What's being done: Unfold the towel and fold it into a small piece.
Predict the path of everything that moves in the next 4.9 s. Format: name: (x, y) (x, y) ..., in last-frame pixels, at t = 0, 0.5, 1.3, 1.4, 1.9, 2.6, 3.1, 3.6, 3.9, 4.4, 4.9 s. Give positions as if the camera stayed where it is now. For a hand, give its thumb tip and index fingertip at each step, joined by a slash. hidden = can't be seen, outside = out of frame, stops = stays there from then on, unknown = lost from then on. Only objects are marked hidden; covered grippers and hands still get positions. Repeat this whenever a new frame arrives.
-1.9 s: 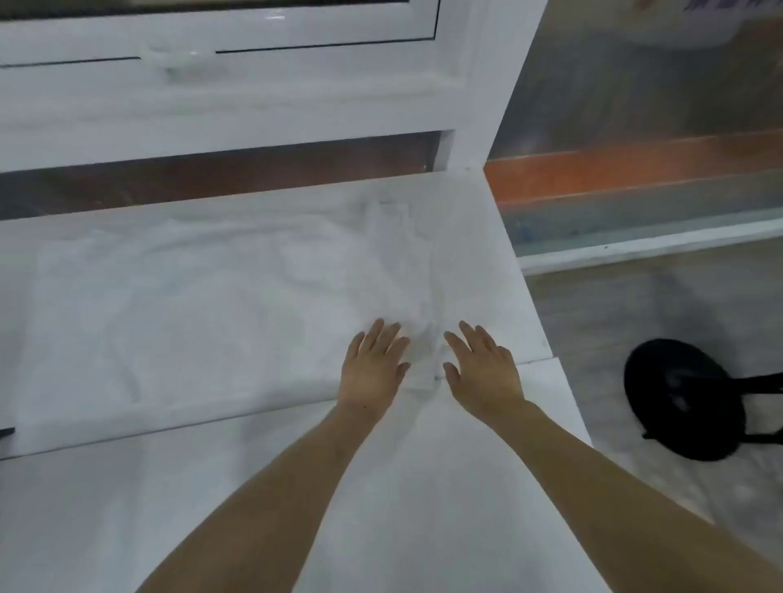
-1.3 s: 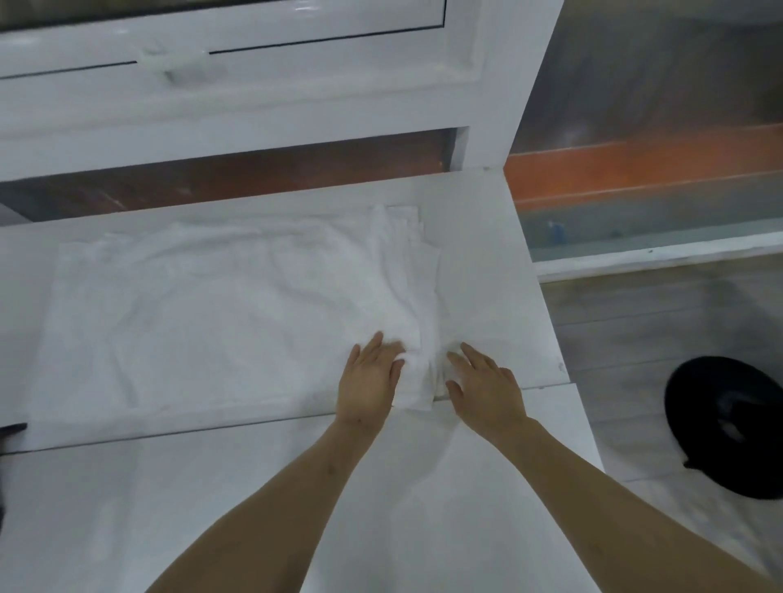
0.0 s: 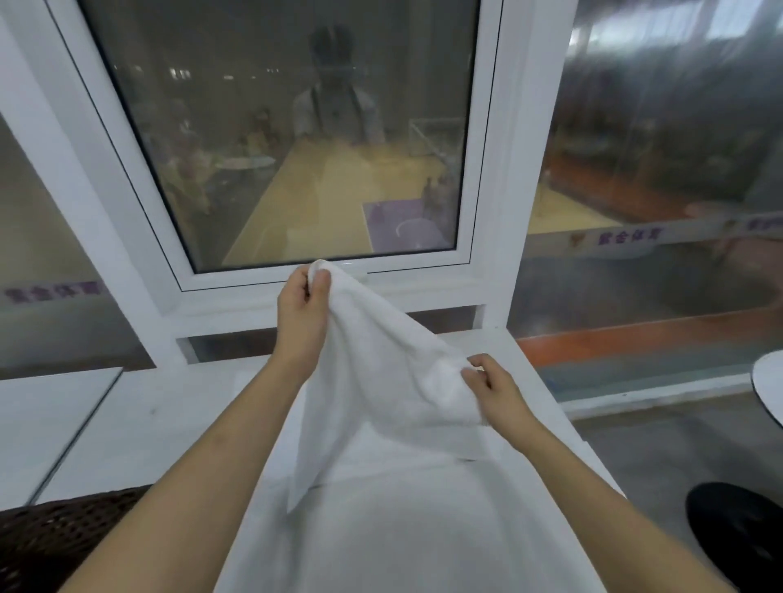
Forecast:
white towel: (373, 373) (369, 409) (374, 295) (385, 324) outside outside outside outside outside outside outside
left hand: (323, 271)/(329, 289) (279, 301)/(280, 311) (222, 182)/(231, 185) (230, 228)/(241, 231) (283, 577)/(294, 582) outside outside (311, 571)/(317, 577) (316, 560)/(320, 566) outside outside
right hand: (468, 369)/(464, 375) (475, 338)/(477, 344) (513, 181)/(508, 189) (522, 220)/(516, 228) (614, 540)/(619, 556) outside (529, 557)/(528, 561) (485, 512)/(485, 516) (476, 507)/(477, 511) (491, 584)/(483, 569) outside

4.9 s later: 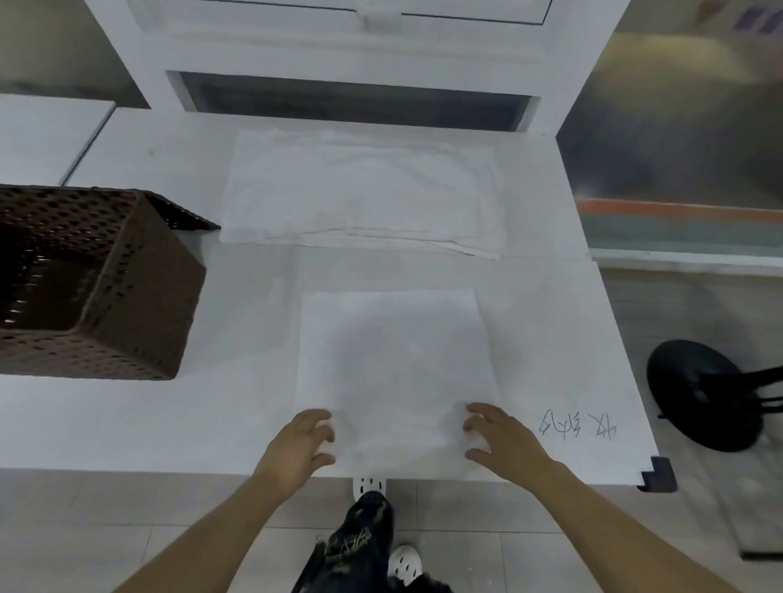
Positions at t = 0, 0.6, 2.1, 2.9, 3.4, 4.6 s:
white towel: (395, 379) (398, 360) (404, 342) (415, 363) (418, 302) (412, 321)
left hand: (332, 455)/(328, 444) (304, 404)/(308, 397) (352, 350)/(356, 337) (393, 314)/(388, 321) (394, 253)/(392, 252) (379, 329)/(374, 331)
right hand: (469, 451)/(466, 430) (489, 411)/(490, 411) (420, 333)/(408, 313) (438, 334)/(442, 321) (450, 262)/(454, 252) (445, 335)/(449, 336)

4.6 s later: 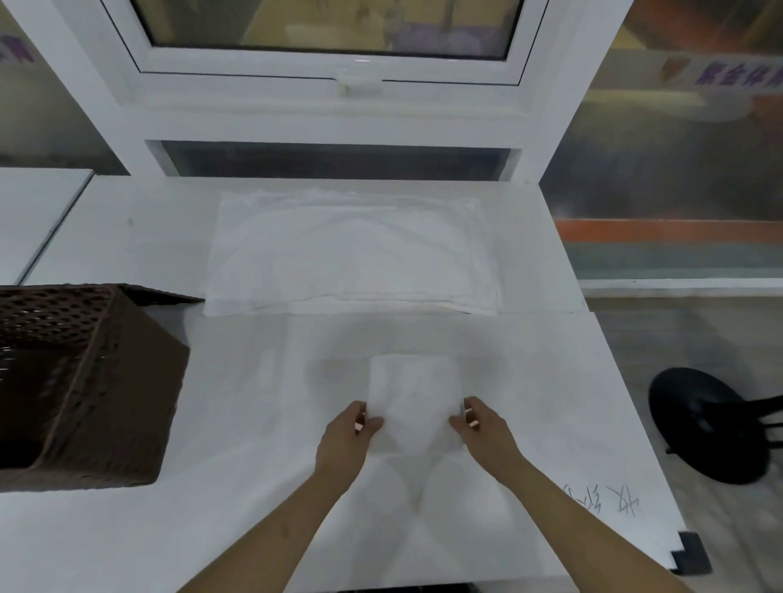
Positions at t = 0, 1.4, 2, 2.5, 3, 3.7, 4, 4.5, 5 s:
white towel: (415, 403) (391, 416) (264, 372) (223, 352) stops
white towel: (355, 254) (355, 254) (355, 254) (355, 254) (355, 254) (355, 254) (355, 254) (367, 245) (373, 244)
left hand: (380, 418)/(375, 420) (385, 448)/(377, 414) (238, 435)/(239, 404) (210, 414)/(202, 375) (281, 379)/(280, 350) (454, 303)/(454, 292) (466, 299)/(462, 282) (473, 248)/(470, 253) (467, 217)/(470, 223)
right hand: (452, 418)/(455, 419) (407, 458)/(405, 413) (276, 395)/(281, 360) (236, 377)/(242, 342) (330, 351)/(333, 337) (498, 318)/(500, 308) (503, 316)/(502, 301) (500, 289)/(499, 274) (475, 281)/(491, 253)

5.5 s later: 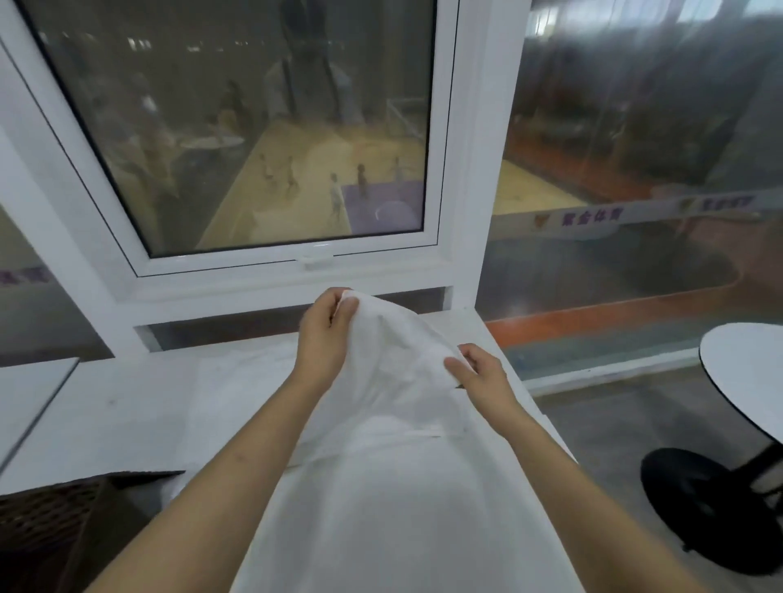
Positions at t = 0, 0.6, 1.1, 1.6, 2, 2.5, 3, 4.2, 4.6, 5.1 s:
white towel: (379, 379) (385, 366) (376, 301) (400, 451) outside outside (408, 565) (401, 553) (405, 558) (407, 560)
left hand: (351, 298)/(357, 307) (298, 260)/(301, 273) (283, 170)/(287, 187) (297, 397)/(311, 404) outside outside (330, 504)/(336, 508) outside/(368, 579) outside outside
right hand: (450, 359)/(448, 363) (441, 252)/(450, 270) (459, 173)/(466, 199) (496, 377)/(497, 392) (560, 580)/outside outside (449, 479)/(476, 489) (457, 565)/(451, 555) outside/(480, 588) outside

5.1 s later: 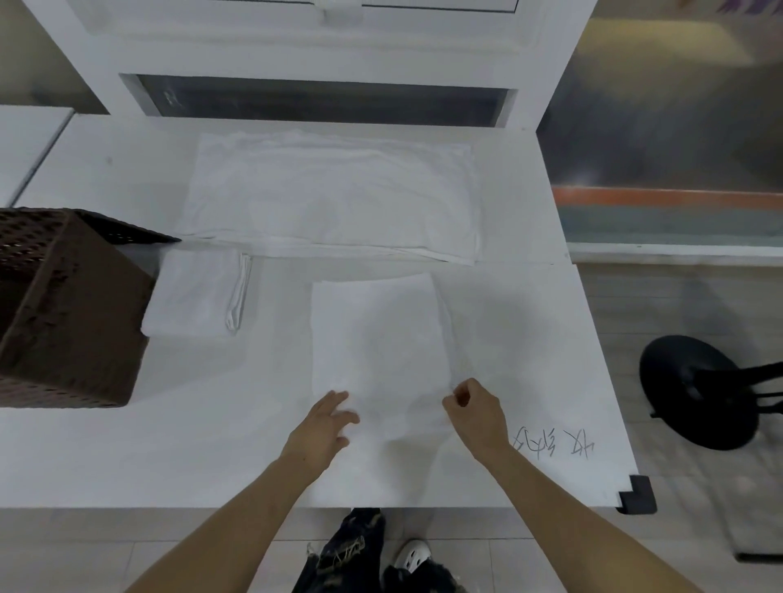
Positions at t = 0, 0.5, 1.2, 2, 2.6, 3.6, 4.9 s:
white towel: (382, 357) (386, 364) (381, 360) (374, 339) (387, 350) (388, 318) (384, 329)
left hand: (343, 433)/(360, 417) (337, 439)/(344, 432) (324, 367)/(327, 367) (326, 304)/(330, 295) (352, 333)/(354, 312) (365, 285)/(368, 277) (347, 324)/(338, 339)
right hand: (451, 401)/(455, 404) (441, 430)/(439, 410) (442, 380)/(444, 382) (418, 320)/(417, 300) (408, 351)/(414, 328) (415, 285)/(414, 282) (417, 331)/(424, 343)

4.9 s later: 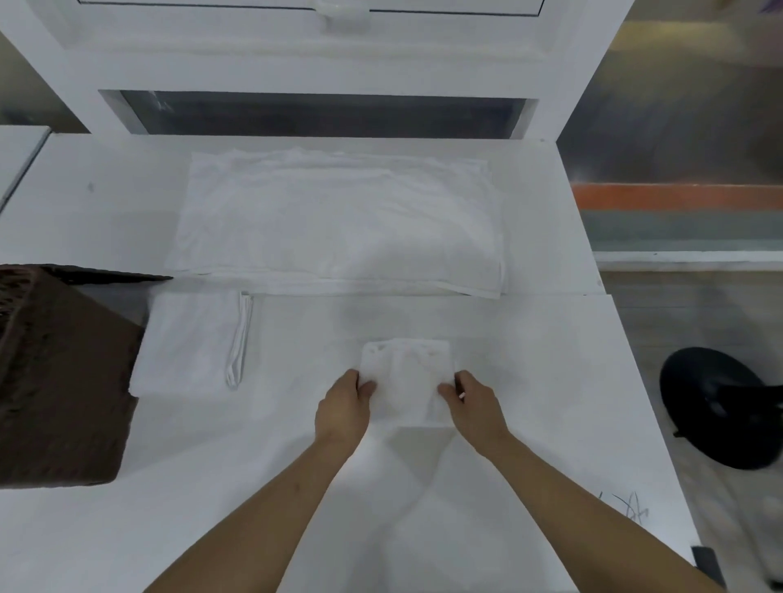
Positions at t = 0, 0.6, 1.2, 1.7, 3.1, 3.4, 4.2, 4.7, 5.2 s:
white towel: (406, 383) (410, 381) (385, 388) (312, 363) (304, 336) stops
white towel: (339, 224) (339, 224) (339, 224) (339, 224) (339, 224) (339, 224) (341, 222) (337, 215) (428, 191)
left hand: (365, 380)/(356, 398) (391, 386)/(395, 364) (376, 409)/(367, 375) (311, 382)/(304, 352) (474, 287)/(474, 273) (484, 287)/(484, 273) (487, 252)/(488, 252) (476, 193)/(484, 194) outside
right hand: (444, 385)/(453, 399) (427, 396)/(422, 361) (399, 410)/(397, 372) (331, 384)/(334, 349) (517, 300)/(519, 284) (516, 299)/(521, 277) (517, 300)/(521, 278) (516, 262)/(521, 247) (470, 219)/(485, 205)

